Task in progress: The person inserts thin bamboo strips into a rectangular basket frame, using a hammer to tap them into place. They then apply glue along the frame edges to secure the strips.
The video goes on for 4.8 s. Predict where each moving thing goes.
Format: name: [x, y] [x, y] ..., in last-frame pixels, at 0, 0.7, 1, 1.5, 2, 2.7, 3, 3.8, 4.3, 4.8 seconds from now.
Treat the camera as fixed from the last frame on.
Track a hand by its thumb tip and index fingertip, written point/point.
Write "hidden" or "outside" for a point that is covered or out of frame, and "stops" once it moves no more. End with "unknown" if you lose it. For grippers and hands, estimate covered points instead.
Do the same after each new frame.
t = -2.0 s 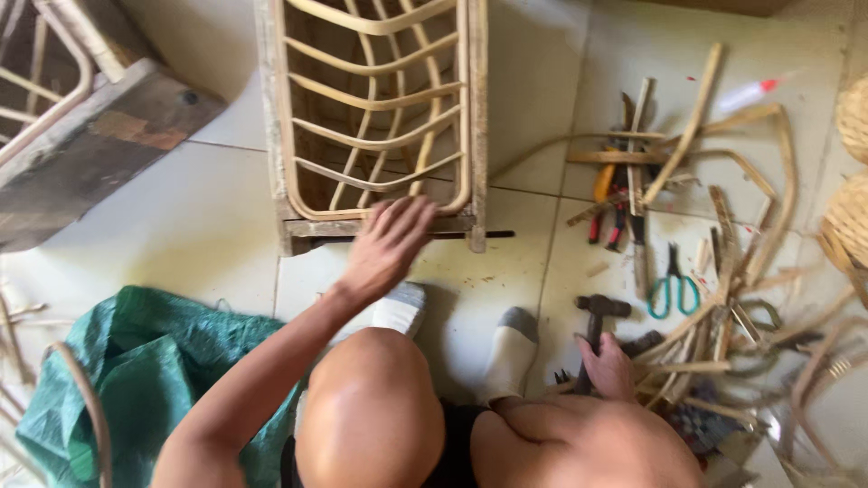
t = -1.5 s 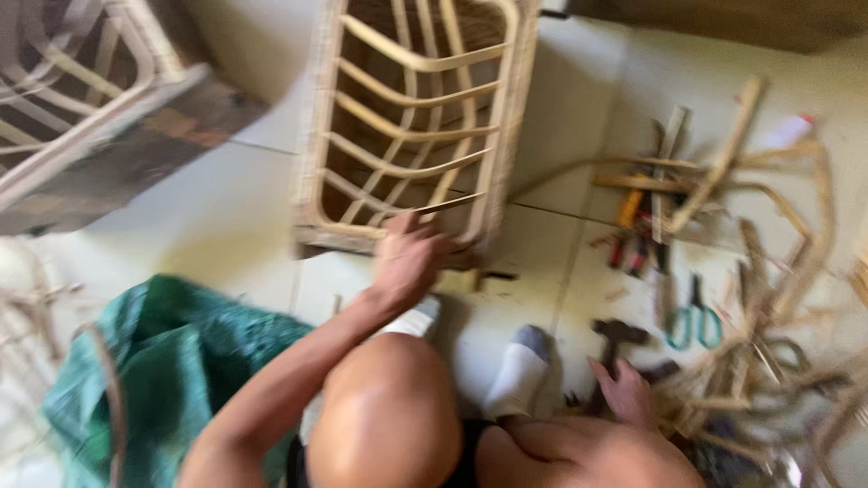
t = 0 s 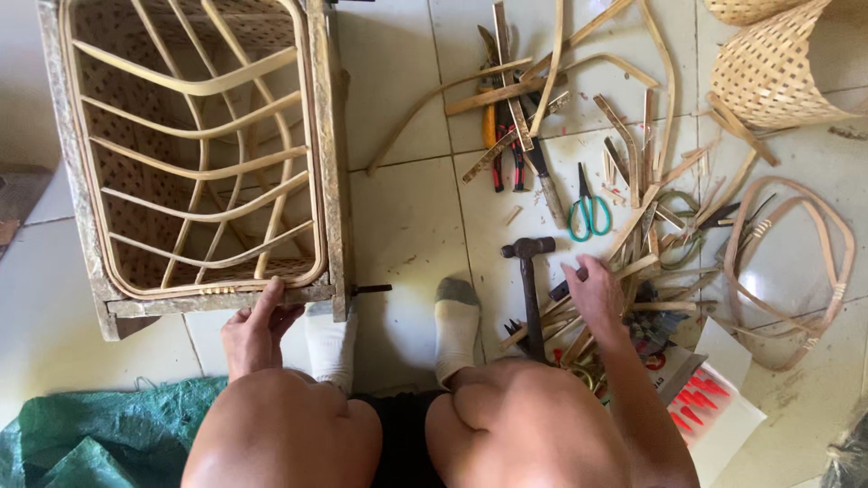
wooden mold with bamboo basket: [201, 142] [200, 152] [203, 167] [193, 171] [201, 170] [203, 177] [201, 170] [202, 176] [174, 185] [150, 196]
red-handled pliers: [506, 156] [506, 156] [500, 210] [329, 266] [288, 265] [296, 250] [425, 220] [253, 299] [114, 313] [124, 315]
left hand: [271, 290]/[278, 297] [264, 288]/[277, 300] [270, 292]/[277, 316] [277, 297]/[282, 329] [290, 296]/[295, 328] [284, 303]/[301, 323] [219, 313]/[242, 324] [176, 313]/[188, 336] [189, 307]/[206, 334] [188, 306]/[206, 334]
right hand: [562, 268]/[577, 256] [485, 181]/[509, 149] [494, 220]/[498, 218] [391, 264]/[349, 251] [338, 242]/[319, 242] [362, 242]/[332, 225] [446, 251]/[452, 232] [304, 312]/[296, 286] [163, 306]/[199, 288] [177, 302]/[207, 285]

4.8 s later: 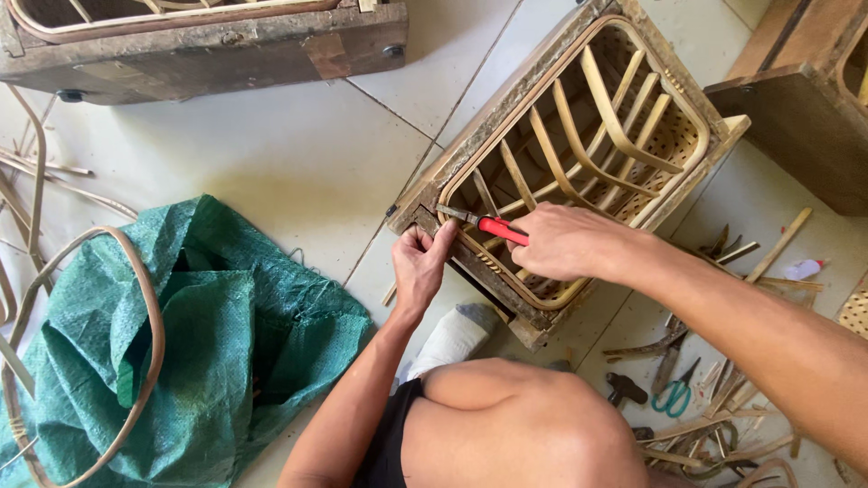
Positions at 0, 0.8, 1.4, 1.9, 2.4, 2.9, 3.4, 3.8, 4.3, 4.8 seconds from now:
wooden mold with bamboo basket: [570, 163] [588, 172] [598, 182] [584, 164] [579, 171] [582, 167] [580, 167] [577, 174] [596, 174] [593, 169]
hammer: [620, 394] [620, 394] [620, 394] [620, 394] [649, 428] [748, 269] [776, 214] [772, 147] [628, 68] [586, 122]
red-handled pliers: [492, 225] [600, 256] [606, 337] [615, 309] stops
left hand: [450, 226]/[432, 254] [457, 247]/[440, 268] [481, 214]/[442, 205] [477, 209]/[439, 190] [463, 197]/[449, 171] [470, 191]/[453, 169] [472, 194]/[456, 174] [467, 201]/[458, 163] [466, 199]/[456, 175] [472, 194]/[460, 165]
right hand: [523, 252]/[532, 252] [615, 294]/[615, 283] [602, 359]/[604, 363] [597, 389]/[614, 384] [609, 410]/[607, 404] [693, 283]/[688, 281] [733, 228]/[719, 229] [735, 174]/[728, 167] [616, 101]/[606, 82] [571, 152]/[571, 119]

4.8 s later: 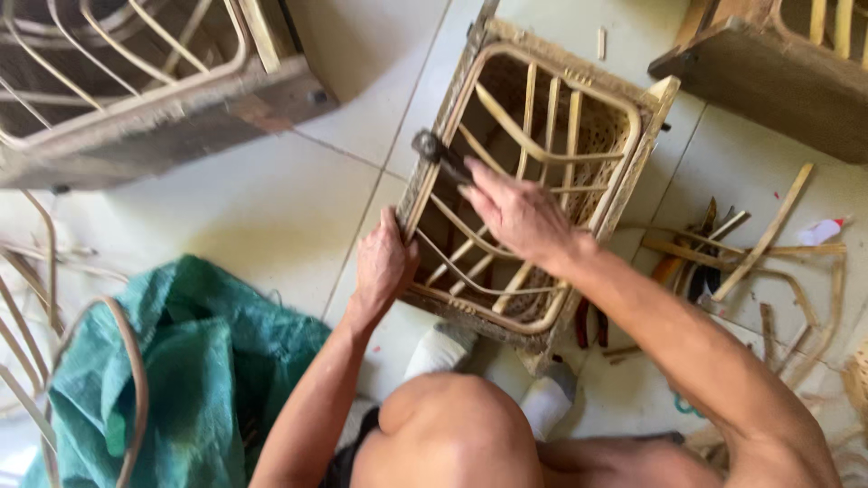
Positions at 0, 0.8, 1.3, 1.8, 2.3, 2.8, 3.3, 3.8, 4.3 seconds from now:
wooden mold with bamboo basket: [518, 192] [530, 201] [529, 195] [508, 205] [490, 213] [548, 245] [540, 219] stops
hammer: [457, 169] [703, 327] [653, 407] [664, 421] stops
glue bottle with red cap: [822, 232] [822, 232] [822, 232] [831, 249] outside outside [666, 147] [612, 108] [603, 104]
left hand: [412, 240]/[395, 216] [450, 319]/[448, 273] [440, 314]/[447, 268] unknown
right hand: [469, 191]/[464, 161] [670, 337]/[687, 320] [622, 412]/[634, 406] [826, 237]/[845, 245] outside outside [647, 175]/[668, 151] [606, 129]/[623, 97] [601, 124]/[616, 97]

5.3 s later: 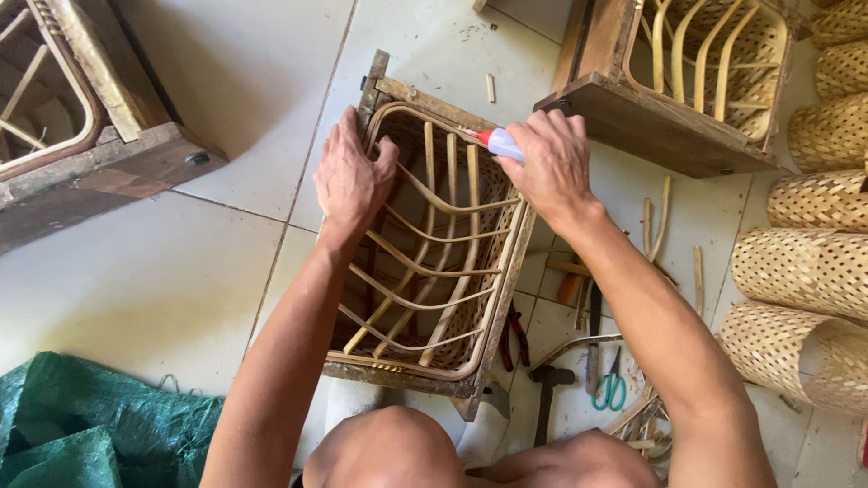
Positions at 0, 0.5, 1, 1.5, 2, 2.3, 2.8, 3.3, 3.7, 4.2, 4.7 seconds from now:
wooden mold with bamboo basket: [427, 244] [429, 246] [427, 247] [428, 245] [445, 236] [442, 246] [439, 240] [437, 241] [438, 241] [439, 242] [450, 233]
glue bottle with red cap: [500, 142] [533, 161] [554, 172] [582, 189] [546, 249] [543, 254] [530, 303] [519, 325] [514, 339] [499, 382] [510, 416]
left hand: [384, 144]/[347, 109] [385, 146]/[351, 110] [385, 147]/[352, 112] [385, 143]/[353, 110] [374, 290]/[367, 263] [374, 395]/[363, 349] [377, 383]/[367, 338] [375, 383]/[366, 339] [376, 382]/[366, 339] [375, 379]/[368, 337] [389, 357]/[383, 314]
right hand: [499, 163]/[509, 136] [532, 175]/[541, 151] [550, 186]/[560, 161] [562, 204]/[579, 189] [549, 244]/[536, 255] [545, 248]/[531, 260] [534, 296]/[521, 309] [521, 319]/[513, 326] [514, 332]/[505, 345] [498, 372]/[487, 384] [491, 419]/[509, 403]

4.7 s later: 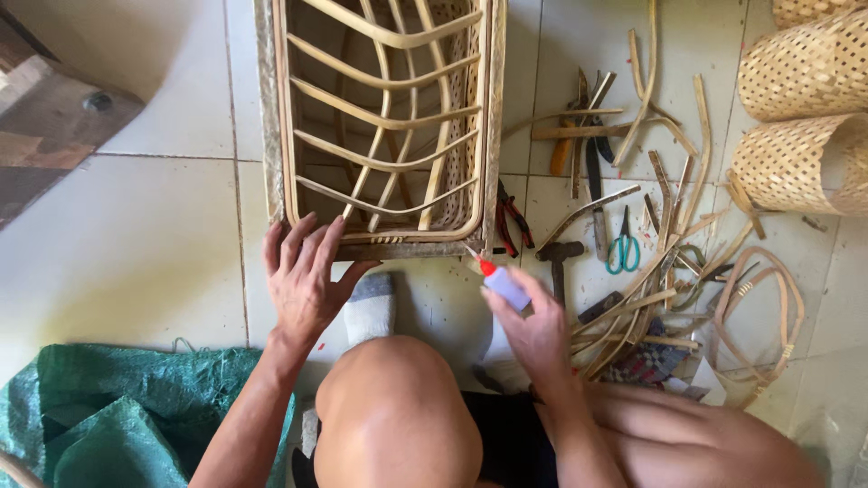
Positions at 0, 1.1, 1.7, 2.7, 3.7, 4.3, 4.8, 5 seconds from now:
wooden mold with bamboo basket: [384, 108] [378, 107] [373, 100] [365, 93] [369, 93] [364, 94] [369, 87] [370, 83]
glue bottle with red cap: [503, 283] [474, 244] [427, 243] [360, 248] [278, 164] [258, 123] [263, 95] [266, 83]
left hand: [367, 262]/[339, 218] [305, 244]/[271, 216] [304, 246]/[263, 212] [260, 243]/[254, 216] [265, 243]/[253, 216] [270, 243]/[257, 217] stops
right hand: [488, 293]/[505, 273] [477, 259]/[478, 227] [434, 255]/[428, 227] [365, 254]/[358, 230] [292, 141]/[265, 143] [255, 90]/[243, 93] [267, 57]/[250, 69] [260, 44]/[264, 51]

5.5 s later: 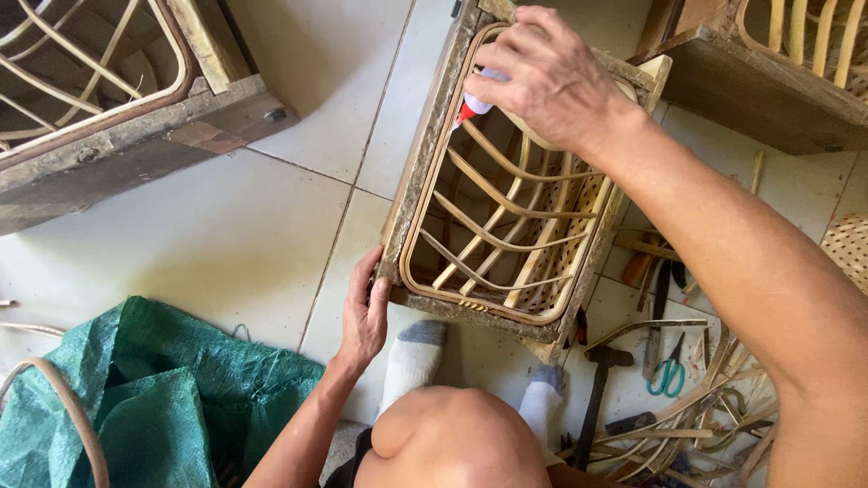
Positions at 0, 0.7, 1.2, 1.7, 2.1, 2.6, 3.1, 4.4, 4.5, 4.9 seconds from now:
glue bottle with red cap: [476, 103] [505, 32] [509, 19] outside [586, 28] [619, 58] [652, 71] [657, 77] [658, 74] [661, 65]
right hand: [492, 70]/[478, 80] [518, 2]/[515, 18] outside/[532, 1] outside [602, 32]/[607, 8] [636, 58]/[634, 40] [669, 69]/[675, 59] [681, 68]/[680, 65] [678, 65]/[676, 62] [684, 54]/[682, 51]

